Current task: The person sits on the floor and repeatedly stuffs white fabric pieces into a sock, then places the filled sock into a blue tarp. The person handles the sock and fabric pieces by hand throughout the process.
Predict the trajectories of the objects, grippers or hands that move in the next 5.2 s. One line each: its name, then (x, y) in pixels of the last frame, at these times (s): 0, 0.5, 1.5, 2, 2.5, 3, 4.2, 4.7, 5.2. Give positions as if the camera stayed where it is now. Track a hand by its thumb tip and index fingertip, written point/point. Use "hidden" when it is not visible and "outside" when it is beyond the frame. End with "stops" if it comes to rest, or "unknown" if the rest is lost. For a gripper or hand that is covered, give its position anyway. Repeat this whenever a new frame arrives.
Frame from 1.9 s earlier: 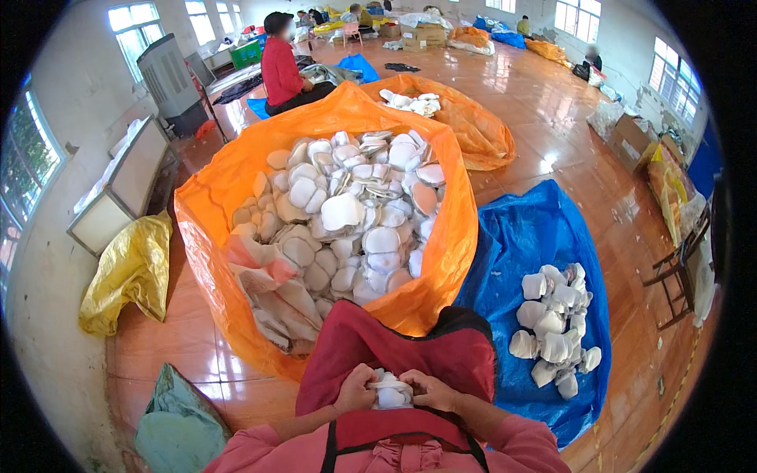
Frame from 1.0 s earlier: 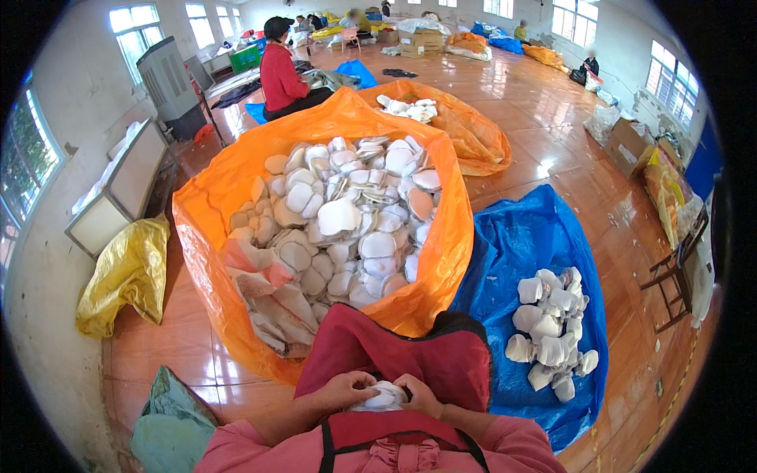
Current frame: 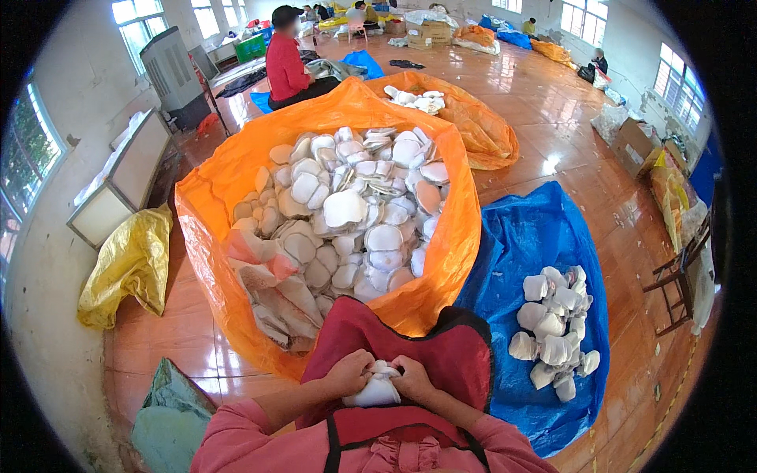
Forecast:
white and grey plush fabric piece: (376, 388) (365, 391) (363, 394) (353, 393) (351, 380) (362, 353) stops
left hand: (369, 373)/(371, 366) (367, 378)/(361, 373) (356, 399)/(359, 382) (343, 396)/(344, 384) (344, 382)/(338, 364) (350, 351)/(347, 336) (354, 357)/(353, 353) (348, 360)/(349, 350) (349, 361)/(353, 350)
right hand: (387, 379)/(390, 369) (376, 382)/(376, 371) (355, 389)/(363, 383) (368, 404)/(356, 386) (362, 382)/(360, 367) (368, 348)/(370, 336) (371, 359)/(372, 348) stops

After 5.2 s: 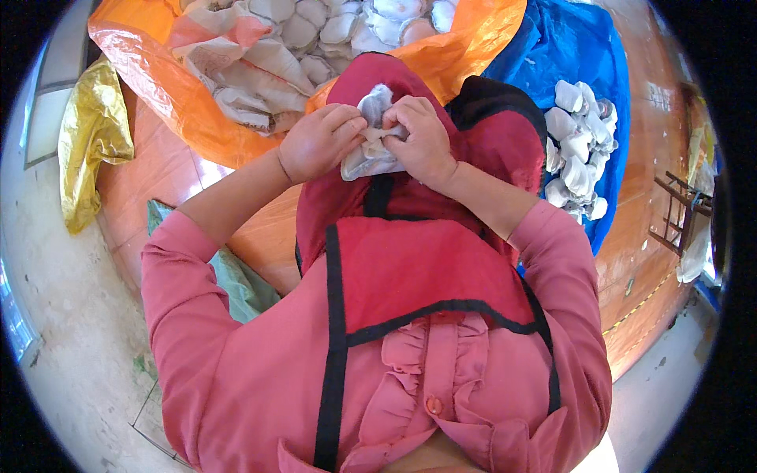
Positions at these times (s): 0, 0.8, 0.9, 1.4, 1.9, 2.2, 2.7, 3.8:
left hand: (358, 142)/(364, 126) (355, 133)/(364, 117) (355, 133)/(366, 118) (357, 136)/(366, 121) (354, 129)/(355, 118) (353, 134)/(352, 123) (368, 147)/(346, 136) (363, 152)/(347, 139)
right hand: (390, 137)/(392, 127) (381, 130)/(388, 117) (380, 131)/(387, 118) (380, 130)/(379, 124) (400, 127)/(390, 104) (395, 130)/(391, 112) (388, 134)/(382, 112) (380, 143)/(378, 118)

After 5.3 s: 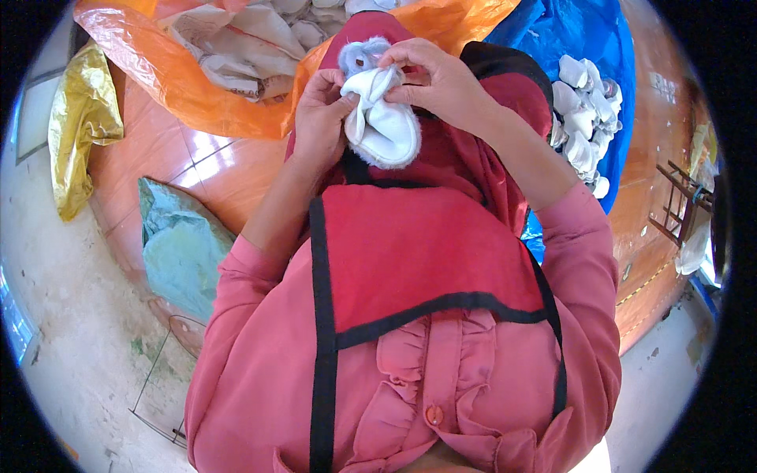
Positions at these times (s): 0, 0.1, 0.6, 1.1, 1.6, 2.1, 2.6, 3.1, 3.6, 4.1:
left hand: (357, 93)/(345, 78) (360, 96)/(348, 82) (364, 103)/(357, 92) (363, 104)/(345, 92) (353, 97)/(339, 93) (347, 114)/(343, 98) (348, 120)/(345, 98) (345, 120)/(355, 100) (349, 119)/(359, 100) (362, 111)/(374, 89)
right hand: (390, 101)/(382, 68) (389, 103)/(380, 71) (380, 109)/(376, 79) (386, 105)/(376, 80) (373, 97)/(364, 76) (376, 86)/(370, 73) (382, 104)/(379, 87) (379, 110)/(379, 86) (375, 99)/(384, 86) (373, 86)/(387, 81)

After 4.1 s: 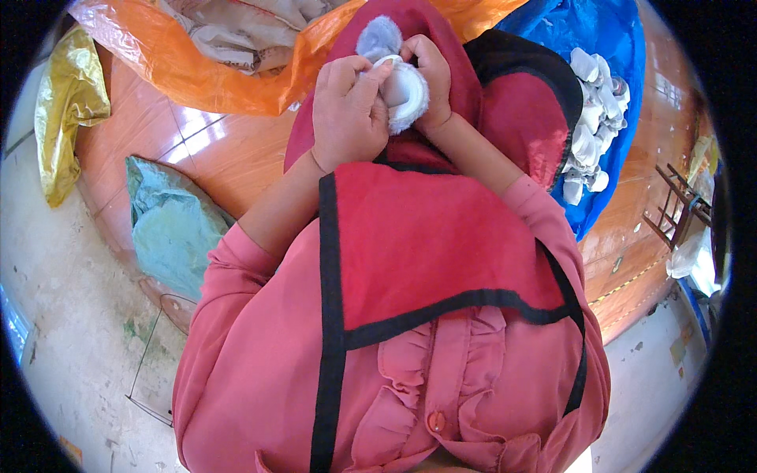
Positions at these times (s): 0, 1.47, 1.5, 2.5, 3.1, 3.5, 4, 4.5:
white and grey plush fabric piece: (395, 80) (404, 86) (403, 87) (403, 109) (396, 116) (390, 115) (389, 98) (383, 69)
left hand: (373, 91)/(389, 68) (373, 127)/(407, 116) (372, 126)/(406, 116) (397, 140)/(400, 91) (386, 133)/(368, 117) (374, 134)/(361, 123) (276, 52)/(275, 60) (393, 63)/(365, 65)
right hand: (385, 63)/(401, 59) (415, 92)/(414, 52) (415, 91)/(414, 53) (411, 119)/(408, 81) (413, 122)/(409, 83) (410, 130)/(410, 91) (422, 124)/(430, 81) (406, 90)/(426, 68)

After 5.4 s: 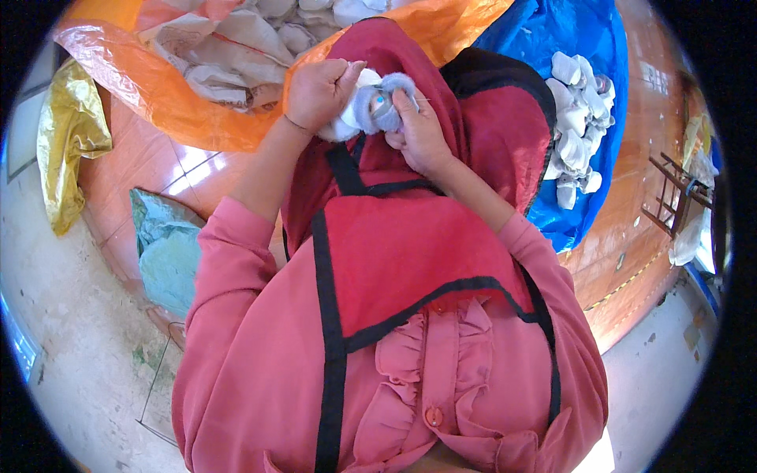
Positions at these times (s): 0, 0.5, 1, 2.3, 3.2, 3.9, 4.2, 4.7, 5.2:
white and grey plush fabric piece: (367, 105) (358, 106) (376, 97) (373, 90) (370, 139) (372, 164) (378, 164) (391, 151) (420, 148)
left hand: (363, 66)/(341, 82) (364, 82)/(351, 56) (377, 114)/(376, 69) (372, 98)/(362, 66) (379, 145)/(387, 95) (400, 163)/(412, 136) (409, 153)/(405, 130) (391, 171)/(385, 131) (427, 180)/(430, 163)
right hand: (397, 91)/(384, 90) (399, 89)/(384, 93) (386, 103)/(390, 120) (398, 95)/(406, 123) (399, 153)/(390, 117) (415, 178)/(403, 140) (413, 178)/(405, 138) (411, 158)/(414, 133) (414, 135)/(420, 123)

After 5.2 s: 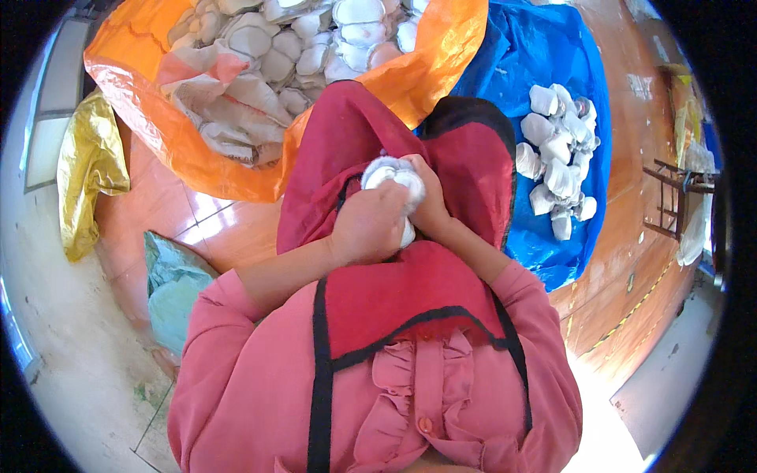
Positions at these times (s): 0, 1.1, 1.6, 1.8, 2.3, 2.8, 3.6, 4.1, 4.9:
white and grey plush fabric piece: (394, 189) (380, 202) (380, 214) (382, 217) (379, 229) (382, 228) (389, 220) (393, 218) (375, 201)
left hand: (400, 216)/(401, 200) (354, 248)/(373, 238) (368, 220)/(359, 205) (368, 225)/(365, 217) (361, 244)/(350, 240) (351, 250)/(344, 242) (373, 218)/(369, 198) (376, 221)/(374, 205) (364, 178)/(359, 173)
right hand: (389, 180)/(395, 168) (385, 188)/(377, 168) (382, 197)/(376, 181) (384, 209)/(378, 189) (384, 222)/(378, 208) (392, 209)/(384, 207) (392, 183)/(386, 182) (385, 175)/(379, 182) (383, 167)/(367, 173)

